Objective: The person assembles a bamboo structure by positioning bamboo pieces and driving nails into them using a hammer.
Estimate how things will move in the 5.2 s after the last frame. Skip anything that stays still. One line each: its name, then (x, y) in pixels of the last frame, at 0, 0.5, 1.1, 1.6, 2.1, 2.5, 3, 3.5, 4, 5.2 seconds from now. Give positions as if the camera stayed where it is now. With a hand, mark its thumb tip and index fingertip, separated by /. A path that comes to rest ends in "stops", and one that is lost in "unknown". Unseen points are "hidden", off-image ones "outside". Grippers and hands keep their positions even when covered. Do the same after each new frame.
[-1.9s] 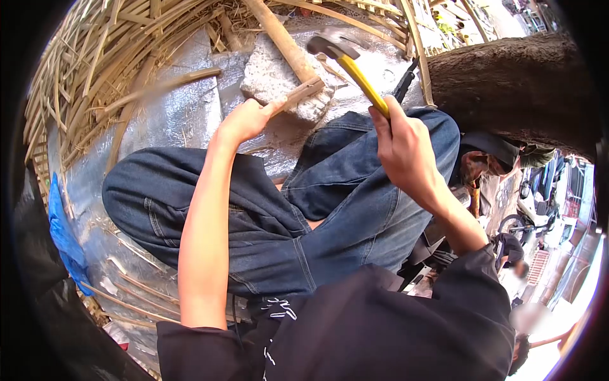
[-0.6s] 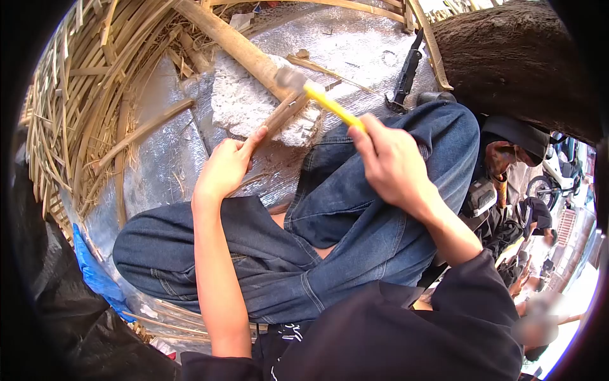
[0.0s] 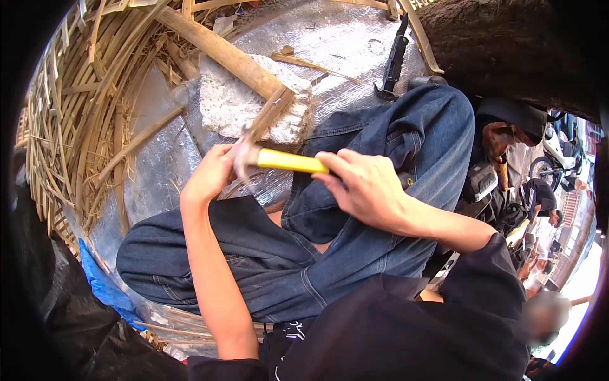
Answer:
yellow-handled claw hammer: (293, 163) (293, 169) (344, 110) (336, 133) (334, 97) (338, 108) (381, 101) (330, 120) (393, 97) (381, 106)
L-shaped nailed bamboo frame: (255, 76) (256, 77) (252, 74) (242, 70) (245, 73) (243, 74) (245, 76) (244, 71) (196, 65) (110, 156)
left hand: (242, 140)/(242, 166) (241, 135)/(246, 163) (250, 134)/(238, 168) (250, 134)/(237, 169) (252, 132)/(238, 167) (250, 133)/(236, 168) (250, 134)/(241, 169) (244, 132)/(233, 167) (220, 167)/(194, 196) (106, 289)/(105, 288)
right hand: (324, 173)/(326, 152) (324, 176)/(326, 156) (350, 151)/(361, 156) (339, 154)/(353, 156) (353, 138)/(358, 148) (345, 144)/(352, 151) (343, 148)/(349, 152) (346, 147)/(349, 160) (397, 127)/(382, 154) (371, 155)/(366, 169)

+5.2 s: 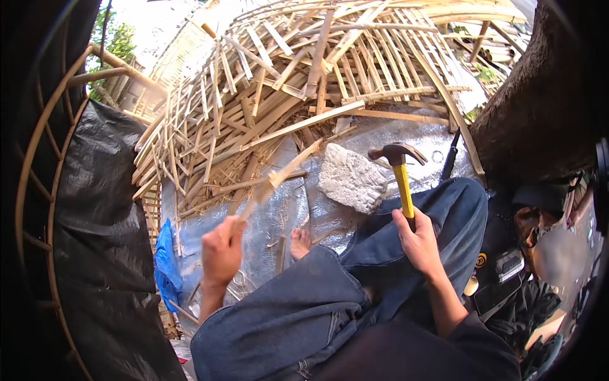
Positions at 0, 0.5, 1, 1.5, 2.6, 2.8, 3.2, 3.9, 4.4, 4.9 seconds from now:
yellow-handled claw hammer: (403, 189) (336, 120) (328, 157) (384, 187) (385, 189) (391, 180) (391, 177) (385, 176) (391, 177) (398, 162)
L-shaped nailed bamboo frame: (284, 173) (158, 116) (273, 125) (362, 149) (329, 227) (332, 212) (342, 184) (345, 174) hidden hidden
left hand: (241, 222)/(238, 223) (76, 146)/(74, 144) (200, 106)/(199, 77) (312, 231)/(318, 242) (289, 231)/(295, 230) (291, 227)/(295, 226) (310, 274)/(313, 284) (314, 259)/(318, 266) unknown
right hand: (394, 211)/(394, 221) (309, 169)/(322, 160) (286, 187)/(308, 189) (347, 188)/(360, 199) (365, 206)/(380, 218) (383, 193)/(384, 211) (393, 191)/(387, 198) (391, 185)/(395, 202) (392, 191)/(394, 205) (392, 183)/(395, 199)

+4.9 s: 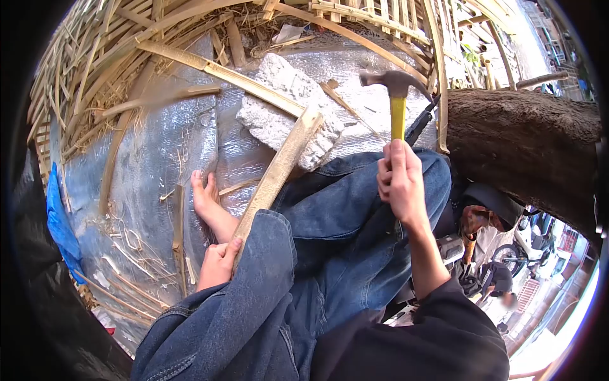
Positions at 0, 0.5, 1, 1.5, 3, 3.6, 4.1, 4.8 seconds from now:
yellow-handled claw hammer: (398, 122) (394, 119) (348, 141) (408, 122) (364, 118) (371, 121) (449, 152) hidden
L-shaped nailed bamboo frame: hidden hidden hidden hidden (265, 100) (263, 100) (97, 154) hidden
right hand: (381, 150)/(375, 172) (384, 145)/(378, 163) (357, 156)/(362, 163) (389, 146)/(380, 148) (360, 155)/(371, 158) (377, 147)/(372, 162) (443, 169)/(427, 194) unknown

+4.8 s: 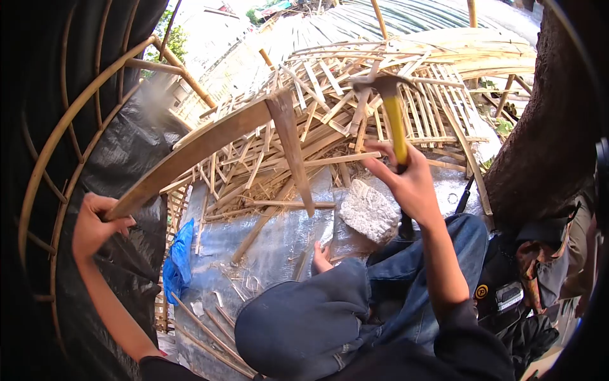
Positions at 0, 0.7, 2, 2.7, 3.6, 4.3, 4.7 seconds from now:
yellow-handled claw hammer: (397, 133) (383, 207) (389, 216) (398, 223) (387, 193) (391, 196) (392, 195)
L-shaped nailed bamboo frame: (243, 122) (330, 207) (344, 219) (353, 228) (355, 205) stops
left hand: (129, 225)/(129, 218) (251, 166)/(248, 152) (279, 180)/(291, 167) (295, 204)/(303, 191) (350, 250)/(349, 260) (310, 210)/(313, 201) (306, 200)/(307, 187)
right hand: (364, 162)/(378, 163) (357, 226)/(373, 227) (373, 235)/(388, 234) (378, 235)/(390, 235) (375, 212)/(392, 210) stops

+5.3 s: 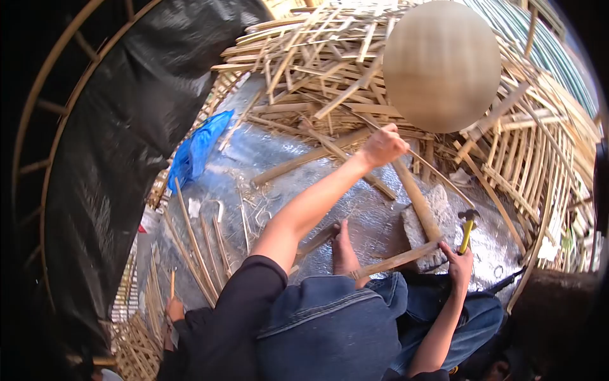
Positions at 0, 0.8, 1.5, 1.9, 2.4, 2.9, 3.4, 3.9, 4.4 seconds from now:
yellow-handled claw hammer: (466, 236) (465, 238) (465, 239) (525, 291) (544, 238) (568, 226) (592, 225) (549, 225) (544, 240)
L-shaped nailed bamboo frame: (423, 211) (429, 213) (416, 212) (409, 206) (416, 212) (418, 215) (419, 213) (422, 216) (426, 216)
long flat bamboo slat: (538, 243) (538, 243) (538, 243) (538, 243) (546, 223) (560, 233) (567, 226) (528, 221) (517, 241)
long thin pale bamboo strip: (409, 152) (447, 161) stops
left hand: (403, 152)/(400, 152) (388, 186)/(388, 179) (392, 253)/(380, 264) (389, 244)/(376, 257) (398, 258)/(385, 270) (399, 258)/(387, 270) (400, 259)/(391, 267) (400, 262)/(391, 267) (399, 252)/(399, 245)
right hand: (442, 243)/(456, 253) (445, 243)/(457, 255) (442, 242)/(451, 256) (515, 292)/(505, 307) (533, 246)/(535, 252) (558, 234)/(557, 237) (584, 210)/(581, 213) (540, 217)/(541, 227) (536, 233)/(532, 224)

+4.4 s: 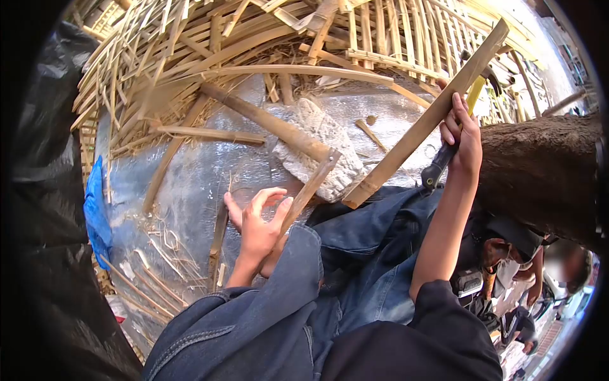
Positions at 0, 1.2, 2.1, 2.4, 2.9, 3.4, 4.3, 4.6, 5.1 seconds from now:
yellow-handled claw hammer: (472, 100) (473, 88) (456, 103) (469, 99) (422, 125) (341, 175) (346, 174) stops
long flat bamboo slat: (433, 114) (413, 61) (405, 94) stops
tapered split bamboo piece: (217, 246) (217, 246) (110, 178) (106, 163) (245, 156) (251, 161) (256, 152) (258, 151) (262, 153)
left hand: (287, 200)/(285, 193) (254, 209)/(256, 204) (105, 176)/(103, 169) (91, 155)/(87, 146) (244, 153)/(247, 155) (265, 171)/(268, 170) (268, 168)/(268, 157) (284, 183)/(275, 176) (285, 174)/(271, 164)
right hand: (455, 95)/(443, 87) (450, 82)/(458, 90) (453, 96)/(454, 91) (452, 95)/(451, 92) (399, 135)/(397, 145) (308, 204)/(332, 202) (315, 191)/(334, 194) stops

